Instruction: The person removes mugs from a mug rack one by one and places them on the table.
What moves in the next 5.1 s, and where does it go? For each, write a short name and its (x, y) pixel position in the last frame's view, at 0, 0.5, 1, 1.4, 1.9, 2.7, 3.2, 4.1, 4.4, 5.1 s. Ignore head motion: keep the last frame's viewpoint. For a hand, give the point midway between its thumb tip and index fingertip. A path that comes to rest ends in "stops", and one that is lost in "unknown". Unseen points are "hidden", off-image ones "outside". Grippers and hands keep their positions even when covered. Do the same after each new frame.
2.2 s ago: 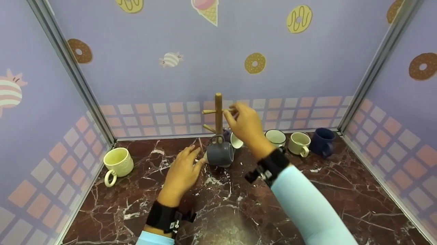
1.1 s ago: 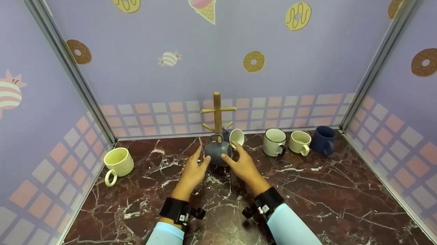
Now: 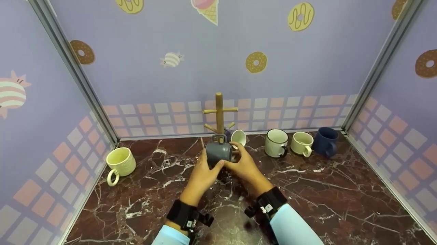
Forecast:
dark gray mug: (219, 152) (224, 153) (228, 151) (226, 143) (218, 145) (215, 147) (212, 143) (228, 145) (228, 146) (197, 137)
left hand: (210, 151) (217, 155) (221, 152) (215, 145) (212, 147) (210, 147) (213, 149) (216, 153) (216, 154) (186, 142)

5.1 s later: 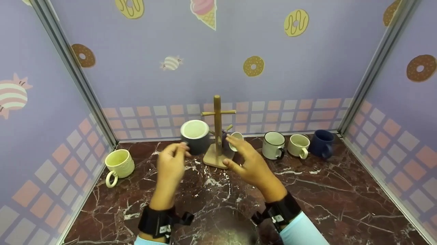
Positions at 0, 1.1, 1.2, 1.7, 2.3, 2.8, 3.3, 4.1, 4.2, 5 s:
dark gray mug: (195, 137) (148, 156) (148, 157) (149, 160) stops
left hand: (185, 143) (141, 160) (141, 161) (142, 163) (136, 159) (154, 143) (177, 139) (202, 145) (203, 145) (206, 145)
right hand: (223, 147) (193, 185) (192, 186) (192, 187) (197, 180) (213, 163) (228, 152) (236, 147) (236, 147) (239, 128)

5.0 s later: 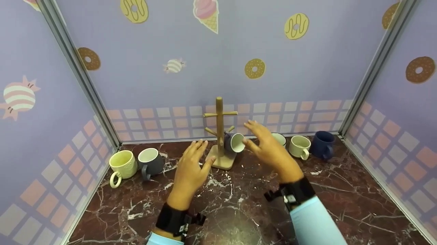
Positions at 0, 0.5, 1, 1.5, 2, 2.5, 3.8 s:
purple mug with white interior: (234, 142) (234, 142) (234, 142) (234, 142) (234, 142) (234, 142) (222, 154)
left hand: (209, 146) (220, 151) (221, 150) (217, 151) (216, 150) (214, 149) (210, 151)
right hand: (241, 129) (228, 108) (217, 95) (214, 98) (215, 99) (215, 101) (226, 95)

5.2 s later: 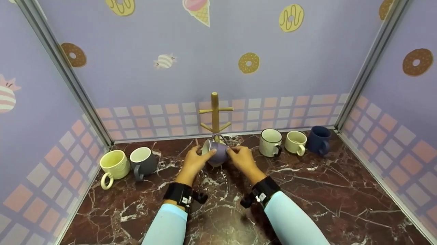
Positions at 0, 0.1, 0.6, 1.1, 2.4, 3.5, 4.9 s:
purple mug with white interior: (216, 152) (215, 152) (214, 151) (212, 157) (226, 158) (226, 144) (173, 152)
left hand: (205, 145) (205, 145) (202, 143) (204, 148) (213, 149) (215, 152) (169, 154)
right hand: (225, 146) (225, 147) (223, 147) (225, 156) (226, 161) (226, 147) (201, 177)

